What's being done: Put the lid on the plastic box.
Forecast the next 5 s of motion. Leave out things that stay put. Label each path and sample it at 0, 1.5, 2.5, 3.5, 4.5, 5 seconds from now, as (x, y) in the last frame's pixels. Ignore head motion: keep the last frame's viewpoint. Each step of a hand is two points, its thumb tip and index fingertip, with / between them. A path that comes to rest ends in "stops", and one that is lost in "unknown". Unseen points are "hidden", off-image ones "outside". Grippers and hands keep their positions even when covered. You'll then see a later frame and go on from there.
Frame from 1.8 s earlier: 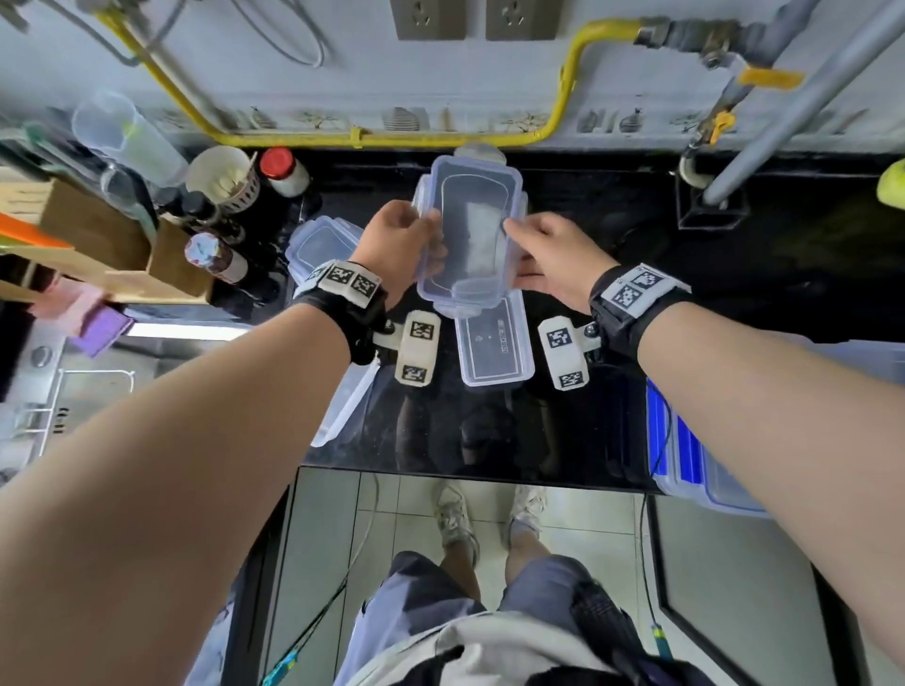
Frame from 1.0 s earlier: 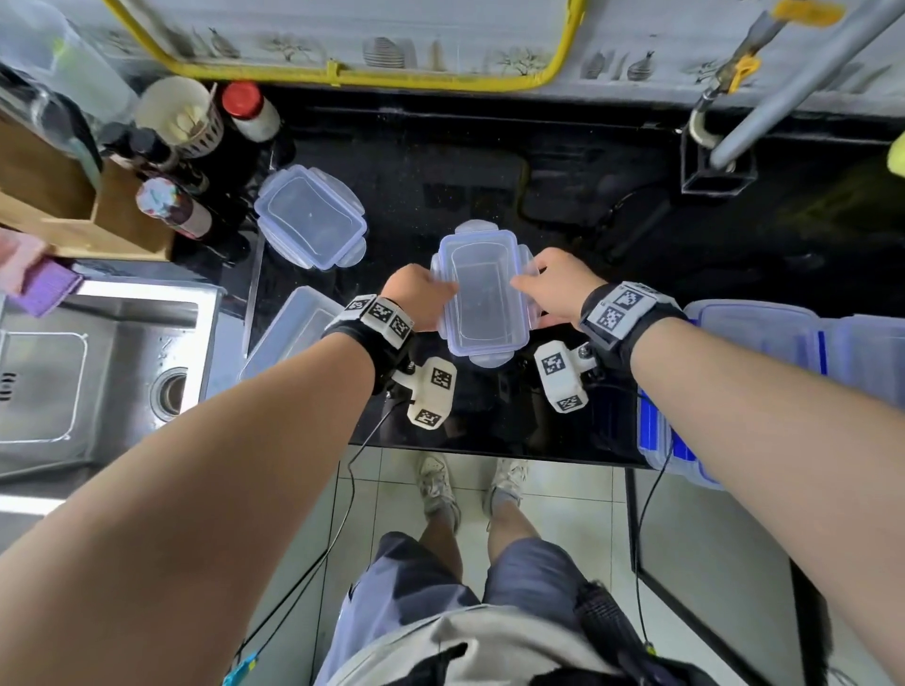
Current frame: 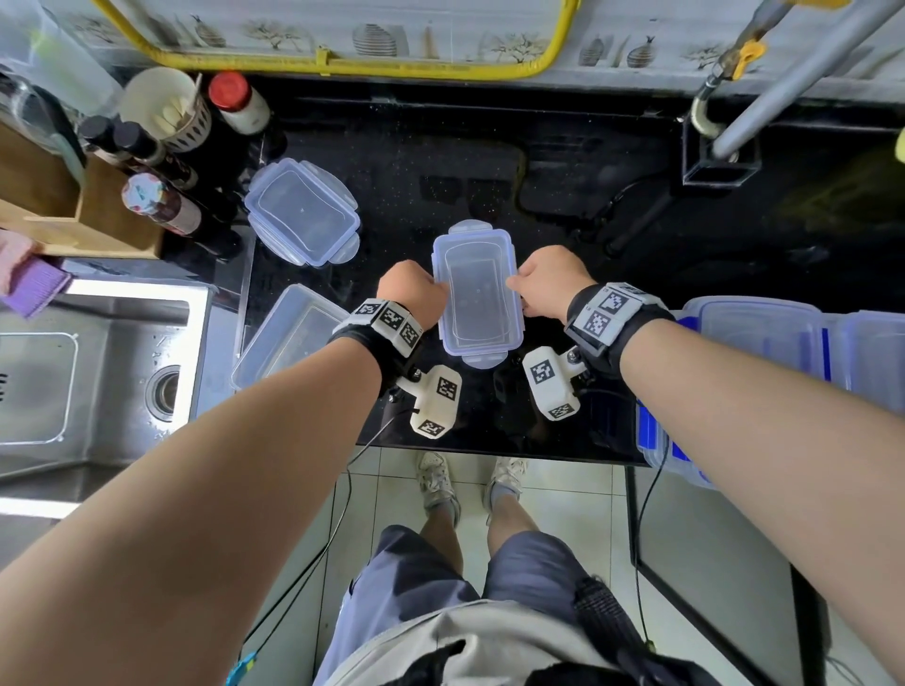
small clear clip-on lid: (478, 293) (505, 334) (569, 343) stops
small clear clip-on lid: (303, 212) (303, 212) (303, 212) (298, 210) (334, 339) (415, 346)
small clear plastic box: (288, 337) (288, 337) (285, 393) (392, 382) stops
left hand: (432, 289)/(431, 304) (492, 402)/(494, 313) (295, 342)/(280, 329) (274, 239)/(270, 229) (295, 329)/(289, 334) (379, 336)/(355, 335)
right hand: (516, 282)/(525, 297) (547, 356)/(542, 363) (394, 366)/(394, 372) (317, 212)/(315, 212) (355, 339)/(361, 344) (438, 344)/(450, 356)

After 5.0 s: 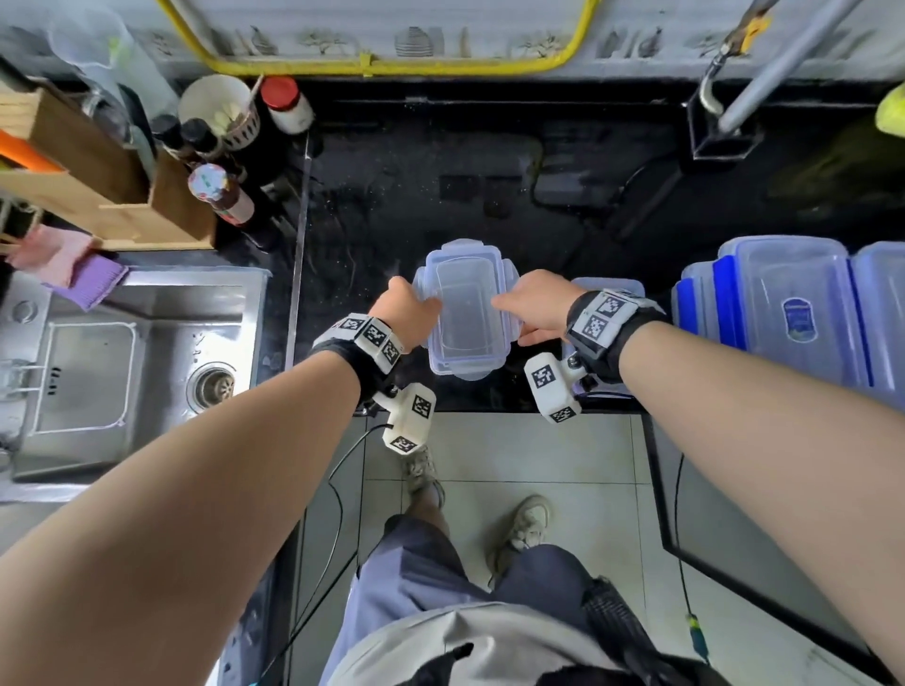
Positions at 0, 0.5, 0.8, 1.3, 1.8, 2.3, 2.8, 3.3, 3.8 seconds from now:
left hand: (437, 298)/(411, 302) (434, 308)/(410, 312) (433, 307)/(414, 309) (436, 312)/(423, 321) (436, 310)/(422, 320) (436, 312)/(417, 320) (440, 314)/(449, 260) (441, 319)/(441, 280) (472, 386)/(446, 281)
right hand: (495, 300)/(503, 315) (492, 303)/(507, 315) (489, 303)/(502, 310) (496, 315)/(500, 319) stops

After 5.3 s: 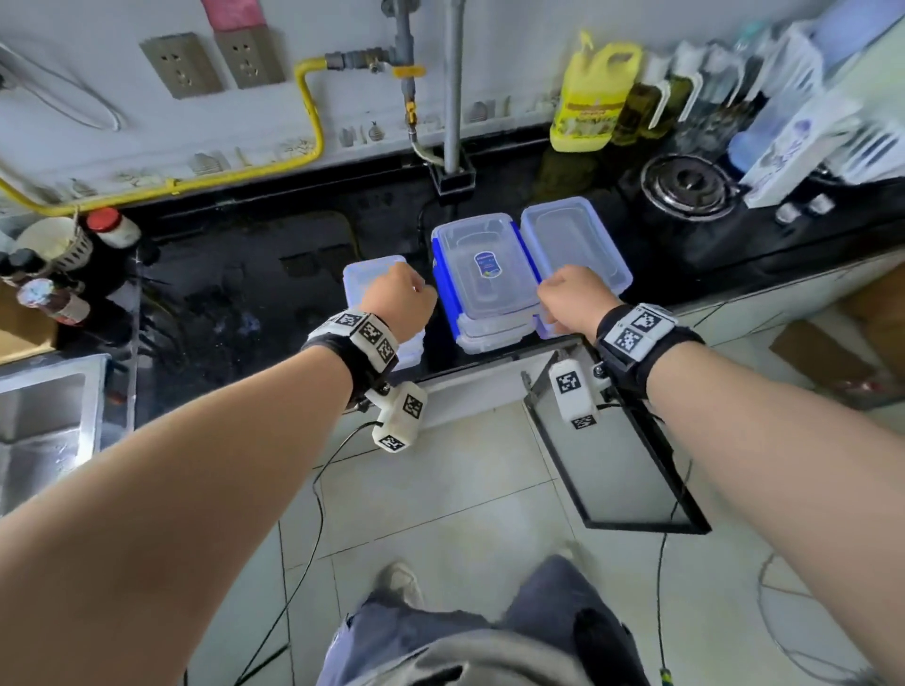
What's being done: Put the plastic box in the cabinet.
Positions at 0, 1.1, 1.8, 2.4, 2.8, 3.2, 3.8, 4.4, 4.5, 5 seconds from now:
stack of large clear lidded boxes: (574, 252) (609, 280) (583, 409) (519, 433) (515, 380) (513, 362) (520, 350) (525, 358) stops
left hand: (416, 291)/(419, 301) (609, 304)/(565, 330) (581, 455)/(535, 449) (510, 454)/(506, 472) (502, 399)/(488, 405) (497, 372)/(488, 373) (504, 375)/(498, 358) (505, 399)/(510, 399) (502, 387)/(510, 390) (459, 302)/(451, 312)
right hand: (552, 294)/(547, 304) (624, 300)/(621, 316) (612, 465)/(605, 464) (533, 445)/(538, 459) (533, 399)/(537, 408) (536, 385)/(534, 384) (536, 385)/(531, 365) (554, 382)/(543, 380) (557, 357)/(551, 363) (524, 278)/(516, 304)

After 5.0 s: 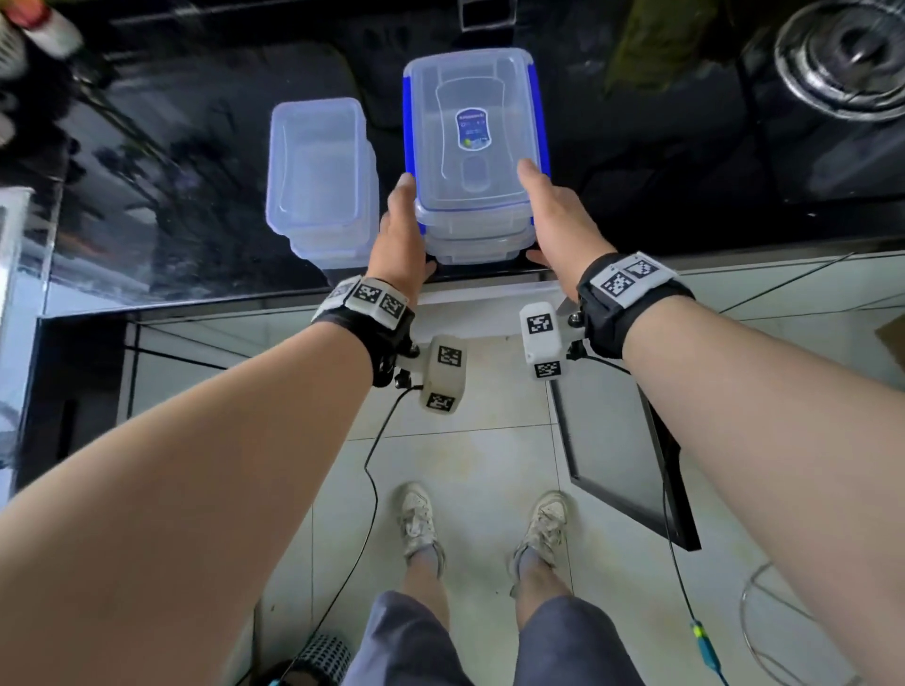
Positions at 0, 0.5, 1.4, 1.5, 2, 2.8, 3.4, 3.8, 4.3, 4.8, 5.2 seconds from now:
small clear plastic box: (334, 243) (334, 243) (334, 243) (334, 243) (334, 243) (334, 243) (334, 243) (334, 243) (354, 241) (329, 230) (288, 324)
small clear clip-on lid: (317, 164) (317, 164) (317, 164) (317, 164) (317, 164) (317, 164) (317, 164) (317, 164) (327, 159) (295, 192) (260, 314)
small clear plastic box: (324, 192) (324, 192) (324, 192) (324, 192) (324, 192) (324, 192) (324, 192) (324, 192) (335, 189) (305, 205) (270, 318)
stack of boxes with blue clips: (474, 149) (475, 203) (468, 350) (465, 329) (463, 280) (464, 274) (463, 287) stops
left hand: (412, 177)/(420, 197) (455, 291)/(447, 265) (461, 404)/(457, 398) (455, 379)/(449, 378) (442, 297)/(432, 309) (440, 307)/(436, 294) (448, 345)/(462, 338) (370, 270)/(378, 273) (268, 177)/(285, 211) (257, 233)/(286, 230) (234, 363)/(264, 345)
right hand: (520, 154)/(517, 201) (499, 302)/(509, 282) (494, 403)/(502, 386) (488, 379)/(499, 368) (477, 305)/(487, 305) (506, 320)/(500, 291) (544, 350)/(529, 341) (452, 275)/(448, 282) (316, 170)/(354, 211) (310, 218)/(306, 228) (287, 350)/(290, 348)

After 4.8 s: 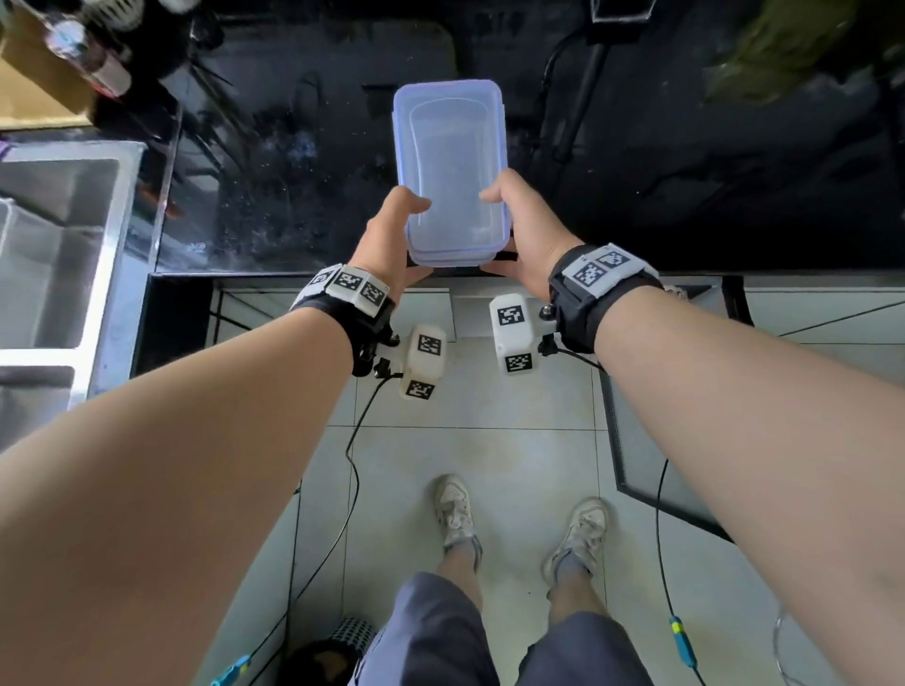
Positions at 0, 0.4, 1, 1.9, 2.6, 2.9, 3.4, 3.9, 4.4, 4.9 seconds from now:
small clear plastic box: (457, 212) (406, 303) (496, 359) (491, 304) (486, 289) (486, 289) (486, 289) (486, 289) hidden hidden
small clear clip-on lid: (451, 170) (404, 295) (502, 355) (489, 279) (488, 274) (488, 274) hidden hidden hidden hidden
small clear plastic box: (452, 184) (405, 299) (500, 357) (489, 285) (487, 280) (487, 280) (487, 280) (487, 280) hidden hidden
black-framed cabinet door: (676, 431) (676, 431) (676, 431) (676, 431) (676, 431) (676, 431) (695, 389) (663, 391) (600, 330) (549, 309)
left hand: (428, 207)/(438, 208) (383, 337)/(397, 322) (486, 378)/(485, 374) (484, 298)/(478, 310) (486, 322)/(482, 302) (514, 354)/(521, 356) (646, 392)/(656, 399) (672, 444)/(672, 458) (557, 369)/(544, 373) (469, 304)/(465, 254)
right hand: (480, 197)/(461, 207) (443, 329)/(434, 327) (524, 380)/(524, 379) (505, 290)/(506, 307) (519, 325)/(509, 315) (564, 367)/(553, 364) (751, 400)/(764, 395) (713, 420)/(711, 425) (583, 361)/(587, 363) (557, 326)/(552, 324)

